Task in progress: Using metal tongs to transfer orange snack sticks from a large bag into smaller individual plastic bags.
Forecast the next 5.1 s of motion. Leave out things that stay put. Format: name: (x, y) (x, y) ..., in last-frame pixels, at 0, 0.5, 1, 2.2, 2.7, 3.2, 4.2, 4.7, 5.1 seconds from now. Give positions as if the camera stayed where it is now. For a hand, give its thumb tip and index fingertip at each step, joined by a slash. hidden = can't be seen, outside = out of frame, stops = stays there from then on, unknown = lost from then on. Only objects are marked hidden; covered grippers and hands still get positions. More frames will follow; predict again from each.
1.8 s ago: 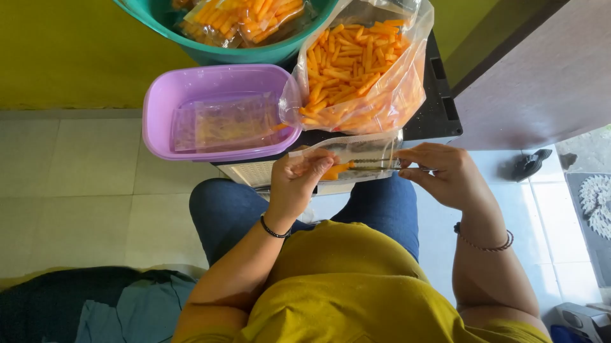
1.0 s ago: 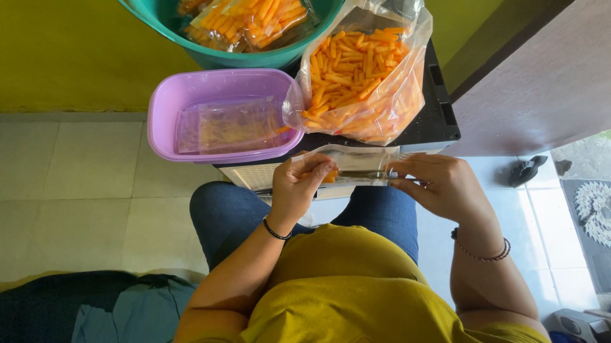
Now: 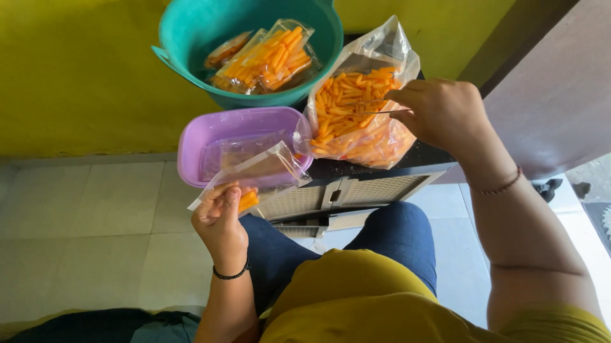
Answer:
metal tongs: (390, 107) (362, 100) (385, 105) (403, 133) (394, 148) (385, 156) (387, 160) (390, 165) (387, 167)
small clear plastic bag: (254, 180) (260, 177) (261, 173) (279, 174) (292, 175) (303, 175) (311, 175) (321, 182) (321, 181)
orange snack stick: hidden hidden hidden (353, 136) (349, 148) (335, 162) (334, 169) (339, 184) (335, 181)
left hand: (237, 188)/(241, 186) (245, 185)/(249, 180) (249, 185)/(248, 179) (263, 185)/(263, 179) (271, 182)/(273, 177) (290, 186)/(284, 177) (298, 188)/(295, 181) (306, 189)/(303, 179) (308, 188)/(305, 179)
right hand: (395, 112)/(395, 96) (374, 100)/(373, 91) (399, 104)/(395, 87) (412, 145)/(400, 135) (403, 158)/(394, 144) (390, 169)/(383, 152) (402, 173)/(394, 156) (407, 172)/(398, 152) (404, 172)/(398, 159)

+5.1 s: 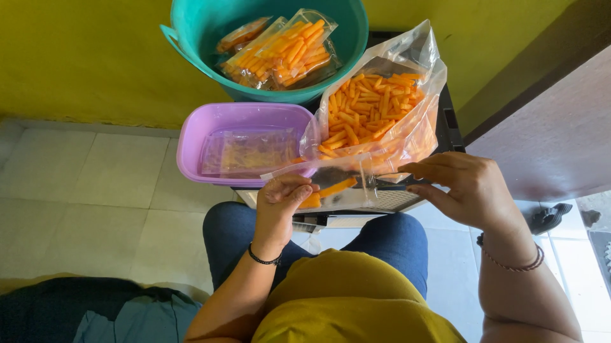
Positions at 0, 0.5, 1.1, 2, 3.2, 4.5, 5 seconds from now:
metal tongs: (393, 180) (379, 183) (367, 187) (369, 195) (472, 163) (397, 100) (406, 147)
small clear plastic bag: (323, 185) (330, 187) (332, 189) (330, 192) (335, 194) (271, 161) (290, 175)
orange snack stick: (337, 188) (322, 187) (327, 194) (308, 200) (306, 200) (250, 179) hidden
orange snack stick: hidden hidden hidden hidden hidden (347, 99) (350, 157)
left hand: (309, 191)/(306, 181) (321, 193)/(316, 181) (324, 195)/(319, 184) (327, 194)/(322, 186) (323, 202)/(321, 193) (259, 177)/(254, 168) (277, 183)/(273, 173)
right hand: (411, 187)/(406, 173) (388, 193)/(385, 179) (391, 193)/(383, 180) (386, 197)/(382, 187) (467, 183)/(473, 156) (416, 97)/(413, 83) (440, 144)/(422, 129)

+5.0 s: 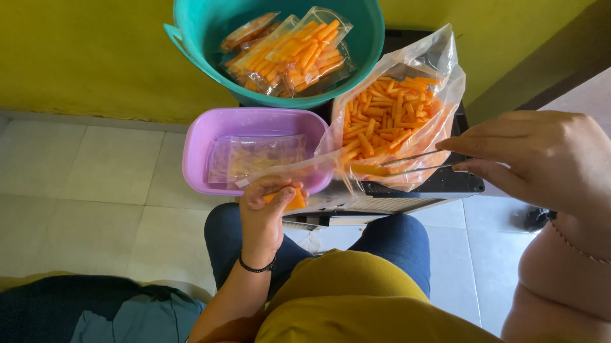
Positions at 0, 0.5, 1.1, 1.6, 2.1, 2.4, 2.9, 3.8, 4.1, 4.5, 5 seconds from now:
metal tongs: (432, 163) (446, 176) (397, 191) (388, 191) (406, 199) (445, 201) (492, 194) (488, 195) (487, 197) (483, 196) (482, 198)
small clear plastic bag: (305, 186) (313, 189) (342, 201) (347, 201) (360, 207) (391, 203) (441, 180) (437, 182) (437, 184) (435, 184) (433, 187)
orange snack stick: (370, 171) (379, 184) (336, 199) (322, 202) (336, 207) hidden hidden hidden hidden hidden hidden
left hand: (292, 194)/(287, 183) (296, 194)/(291, 181) (331, 208)/(328, 190) (336, 210)/(331, 192) (348, 219)/(350, 200) (346, 224)/(327, 199) unknown
right hand: (469, 162)/(450, 145) (489, 176)/(468, 159) (420, 186)/(410, 170) (410, 187)/(410, 179) (422, 210)/(413, 192) (460, 219)/(459, 209) (502, 212)/(508, 194) (497, 213)/(500, 200) (494, 216)/(499, 201) (492, 216)/(496, 202) (492, 217)/(494, 201)

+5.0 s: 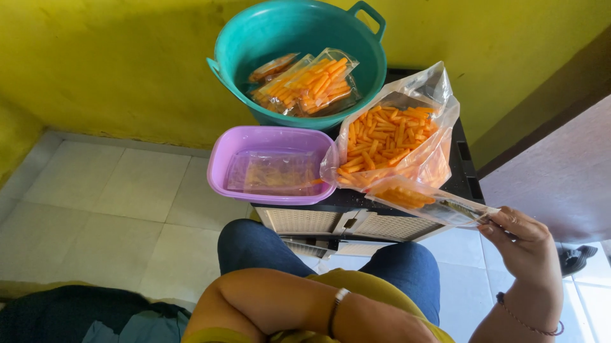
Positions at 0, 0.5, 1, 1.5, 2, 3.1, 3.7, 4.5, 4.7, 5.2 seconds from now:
metal tongs: (473, 212) (404, 228) (387, 147) (403, 148) (440, 207) (417, 220) (385, 216) (402, 207) (455, 150) (384, 137)
small clear plastic bag: (426, 202) (361, 229) (274, 181) (275, 187) (302, 201) (334, 220) (343, 224) (324, 216) (287, 198) (279, 201)
orange snack stick: hidden hidden hidden (357, 138) (375, 197) (356, 213) (329, 216) (291, 216) hidden hidden
left hand: outside (334, 243)/(338, 221) (252, 205)/(252, 185) (250, 204)/(256, 186) (271, 206)/(283, 195) (307, 226)/(312, 212) (324, 226)/(329, 217) (304, 219)/(308, 210) (263, 209)/(267, 199) (253, 210)/(259, 201)
right hand: (484, 232)/(483, 215) (418, 240)/(412, 226) (397, 154)/(392, 135) (421, 155)/(414, 140) (459, 221)/(444, 200) (435, 230)/(424, 216) (399, 224)/(389, 207) (407, 212)/(403, 204) (462, 152)/(454, 131) (412, 134)/(398, 125)

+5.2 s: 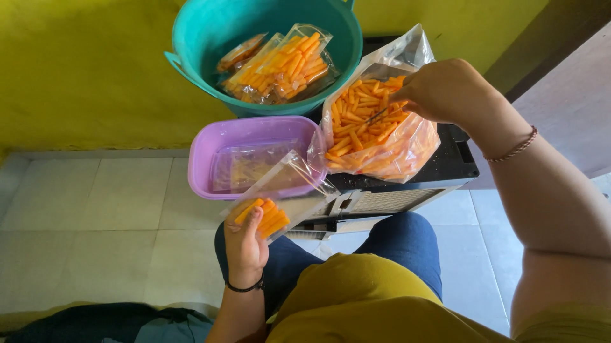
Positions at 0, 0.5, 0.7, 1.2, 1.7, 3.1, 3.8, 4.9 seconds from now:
metal tongs: (382, 113) (398, 109) (400, 103) (392, 156) (385, 199) (425, 173) (436, 133) (386, 120)
small clear plastic bag: (282, 197) (290, 197) (280, 197) (304, 199) (308, 218) (324, 202) (310, 203) (298, 201)
orange snack stick: hidden hidden (366, 117) (347, 166) (342, 217) (375, 185) hidden hidden
left hand: (256, 210)/(260, 200) (264, 209)/(267, 198) (257, 211)/(261, 200) (293, 210)/(291, 197) (305, 213)/(303, 202) (300, 211)/(304, 198) (284, 213)/(286, 201) (274, 209)/(278, 198)
right hand: (411, 107)/(395, 100) (412, 110)/(398, 98) (418, 104)/(406, 93) (429, 157)/(399, 141) (420, 184)/(397, 175) (446, 181)/(431, 164) (460, 143)/(453, 123) (400, 117)/(403, 111)

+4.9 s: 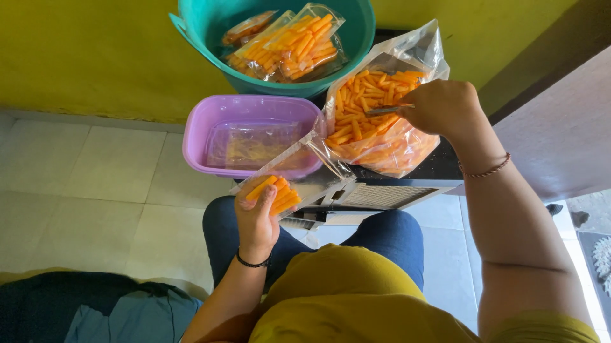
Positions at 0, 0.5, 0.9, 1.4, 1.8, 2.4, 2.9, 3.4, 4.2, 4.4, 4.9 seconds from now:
metal tongs: (391, 111) (411, 137) (412, 154) (414, 160) (411, 162) (381, 169) (383, 174) (390, 161) (389, 163) (384, 160) (380, 168)
small clear plastic bag: (296, 179) (295, 177) (306, 179) (320, 180) (333, 186) (334, 184) (337, 185) (334, 186) (333, 185) (332, 184) (339, 186)
orange snack stick: hidden (363, 141) (364, 158) (359, 169) (354, 180) (338, 180) (337, 184) (335, 171) (327, 181) (327, 180) (330, 184)
left hand: (271, 184)/(276, 174) (280, 182)/(280, 170) (292, 184)/(291, 173) (307, 183)/(306, 169) (319, 188)/(321, 179) (324, 189)/(324, 177) (318, 181)/(324, 174) (309, 176)/(314, 172) (309, 179)/(313, 175) (310, 178)/(313, 174) (317, 180)/(323, 176)
right hand: (406, 109)/(409, 103) (440, 128)/(429, 119) (454, 155)/(427, 140) (448, 161)/(419, 143) (438, 160)/(416, 153) (406, 171)/(389, 158) (401, 166)/(390, 162) (411, 166)/(400, 148) (411, 163)/(397, 154) (413, 159)/(397, 148) (403, 168)/(390, 161)

